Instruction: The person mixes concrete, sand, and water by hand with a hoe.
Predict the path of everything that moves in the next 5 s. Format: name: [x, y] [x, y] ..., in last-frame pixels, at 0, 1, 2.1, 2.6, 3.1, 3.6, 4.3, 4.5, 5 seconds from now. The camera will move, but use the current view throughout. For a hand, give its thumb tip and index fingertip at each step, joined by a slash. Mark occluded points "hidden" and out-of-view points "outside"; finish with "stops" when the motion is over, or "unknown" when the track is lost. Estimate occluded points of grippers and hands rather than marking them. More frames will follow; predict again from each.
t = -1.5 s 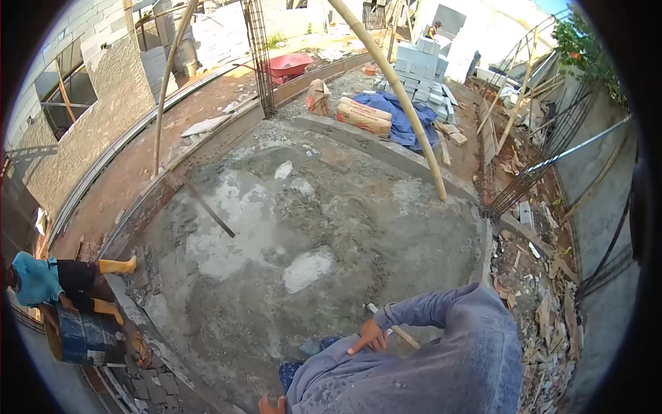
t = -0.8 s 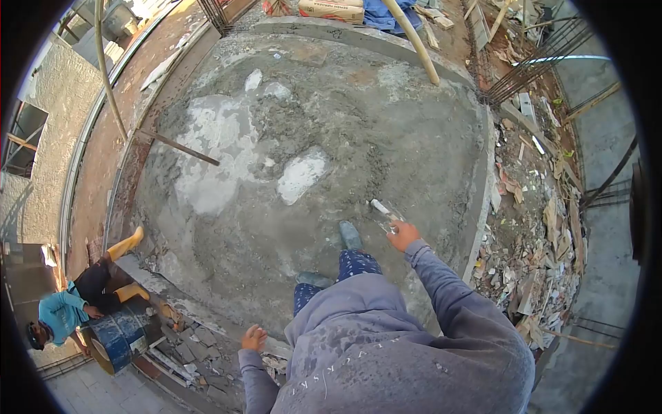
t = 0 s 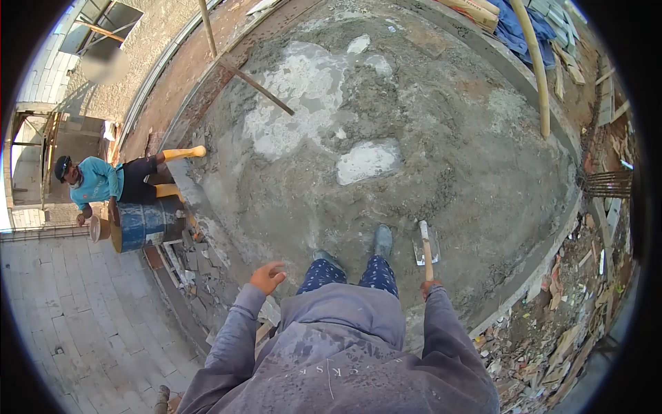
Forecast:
hoe with pale wooden handle and white tip: [427, 255] [395, 221] [290, 145] [322, 151] [359, 148] [391, 133] [387, 124] [385, 154] [383, 71]
left hand: [284, 275]/[283, 264] [298, 265]/[298, 262] [299, 145]/[297, 149] [328, 161]/[328, 165] [368, 160]/[370, 162] [405, 134]/[400, 139] [396, 138]/[388, 140] [397, 168]/[388, 171] [390, 83]/[382, 83]
right hand: [422, 286]/[425, 289] [420, 268]/[424, 269] [355, 169]/[352, 161] [370, 169]/[370, 164] [411, 164]/[411, 160] [455, 171]/[455, 164] [404, 179]/[407, 177] [413, 214]/[417, 211] [407, 133]/[411, 129]

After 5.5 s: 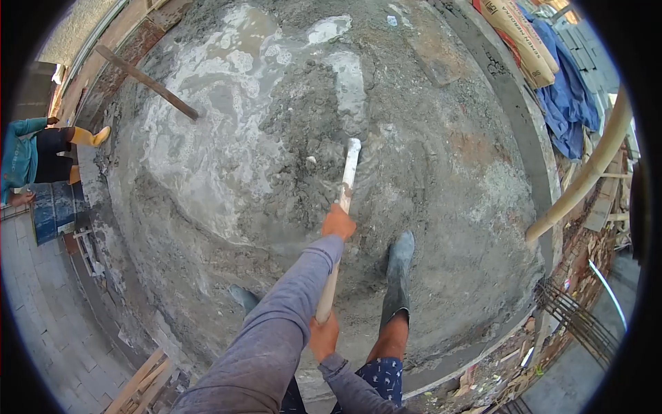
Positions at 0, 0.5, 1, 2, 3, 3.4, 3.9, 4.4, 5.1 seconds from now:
hoe with pale wooden handle and white tip: [343, 205] [257, 274] [217, 228] [249, 155] [319, 154] [353, 210] [274, 277] [167, 223] [237, 243]
left hand: [347, 221]/[335, 211] [271, 287]/[264, 285] [234, 229]/[236, 232] [277, 161]/[264, 159] [327, 172]/[316, 167] [355, 220]/[344, 213] [293, 284]/[286, 281] [183, 224]/[178, 224] [258, 238]/[257, 240]
right hand: [309, 317]/[318, 311] [285, 383]/[292, 374] [270, 314]/[275, 300] [327, 276]/[332, 266] [325, 286]/[335, 275] [324, 316]/[333, 309] [285, 389]/[295, 380] [233, 306]/[235, 294] [277, 329]/[285, 317]

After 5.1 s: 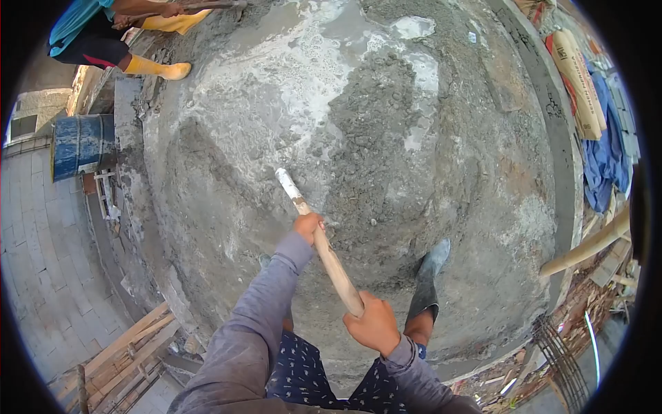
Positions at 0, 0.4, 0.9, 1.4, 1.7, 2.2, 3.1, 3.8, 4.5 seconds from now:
hoe with pale wooden handle and white tip: [309, 220] [322, 190] [294, 168] [326, 227] [310, 208] [282, 136] [355, 232] [360, 104] [305, 214]
left hand: [321, 217]/[320, 219] [344, 190]/[339, 194] [314, 178]/[303, 176] [339, 225]/[337, 228] [333, 209]/[327, 212] [318, 147]/[297, 138] [367, 241]/[362, 242] [393, 128]/[377, 119] [322, 229]/[310, 220]
right hand: [350, 315]/[357, 303] [408, 302]/[412, 286] [343, 287]/[349, 277] [338, 332]/[349, 322] [386, 352]/[389, 332] [343, 250]/[350, 238] [372, 365]/[379, 349] [362, 252]/[375, 239] [333, 319]/[341, 309]

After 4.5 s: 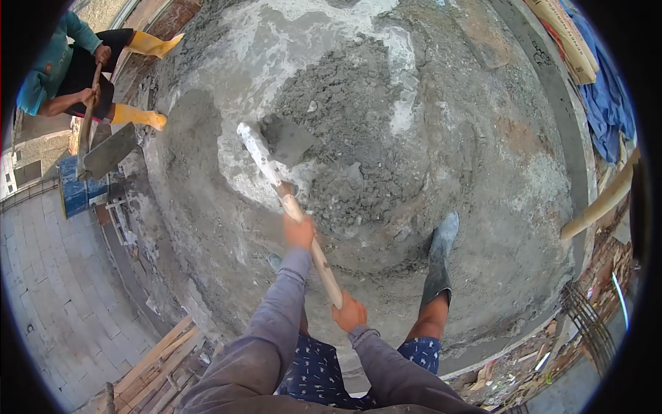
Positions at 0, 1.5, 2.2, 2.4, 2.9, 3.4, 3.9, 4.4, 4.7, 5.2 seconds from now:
hoe with pale wooden handle and white tip: [291, 205] [384, 226] [338, 223] [338, 256] [350, 205] [359, 244] [278, 222] [325, 227] [332, 250] [290, 200]
left hand: [310, 218]/[299, 211] [391, 243]/[378, 235] [355, 223]/[351, 226] [355, 262]/[351, 263] [372, 222]/[363, 217] [378, 255]/[373, 255] [299, 233]/[289, 230] [343, 231]/[339, 232] [347, 261]/[337, 258] [305, 199]/[303, 202]
right hand: [335, 309]/[342, 298] [361, 329]/[370, 319] [369, 311]/[375, 303] [364, 348]/[372, 339] [375, 317]/[384, 307] [367, 346]/[378, 337] [339, 320]/[345, 311] [361, 318]/[367, 306] [362, 344]/[370, 335] [345, 278]/[351, 265]

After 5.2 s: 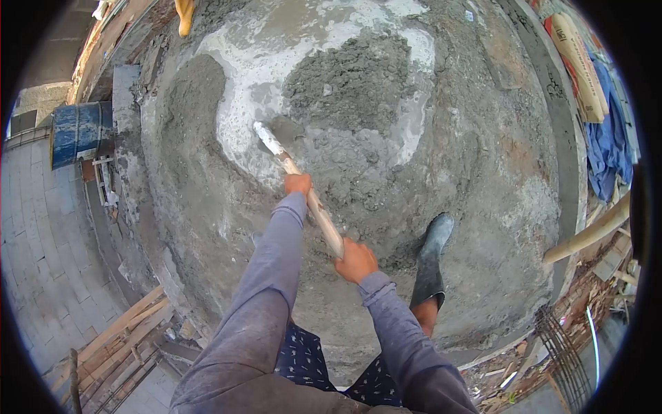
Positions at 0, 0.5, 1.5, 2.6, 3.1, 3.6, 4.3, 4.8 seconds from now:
hoe with pale wooden handle and white tip: [293, 173] [364, 254] [332, 104] [345, 184] [281, 132] [325, 219] [357, 124] [355, 200]
left hand: [306, 177]/[303, 179] [391, 260]/[375, 258] [350, 118]/[335, 113] [353, 201]/[341, 193] [304, 142]/[296, 140] [342, 231]/[334, 228] [369, 130]/[364, 132] [372, 216]/[362, 208]
right hand: [341, 261]/[348, 248] [438, 334]/[441, 323] [355, 227]/[364, 217] [329, 292]/[339, 285] [326, 247]/[334, 237] [343, 323]/[351, 314] [383, 221]/[388, 212] [363, 308]/[372, 300]

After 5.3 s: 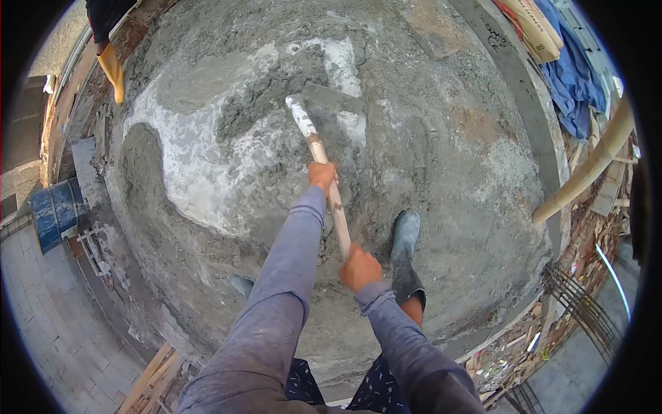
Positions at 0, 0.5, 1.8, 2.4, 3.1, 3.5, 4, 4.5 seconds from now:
hoe with pale wooden handle and white tip: [320, 157] [277, 264] [239, 199] [236, 177] [238, 169] [240, 167] [242, 179] hidden
left hand: [334, 165]/[332, 169] [297, 279]/[287, 275] [268, 221]/[270, 226] [267, 198]/[269, 205] [266, 189]/[269, 196] [268, 186]/[271, 192] [270, 195]/[270, 202] unknown
right hand: [347, 265]/[354, 252] [310, 371]/[319, 360] [258, 297]/[277, 277] [247, 271]/[267, 253] [250, 259]/[270, 241] [258, 254]/[276, 236] [263, 263]/[280, 250] unknown

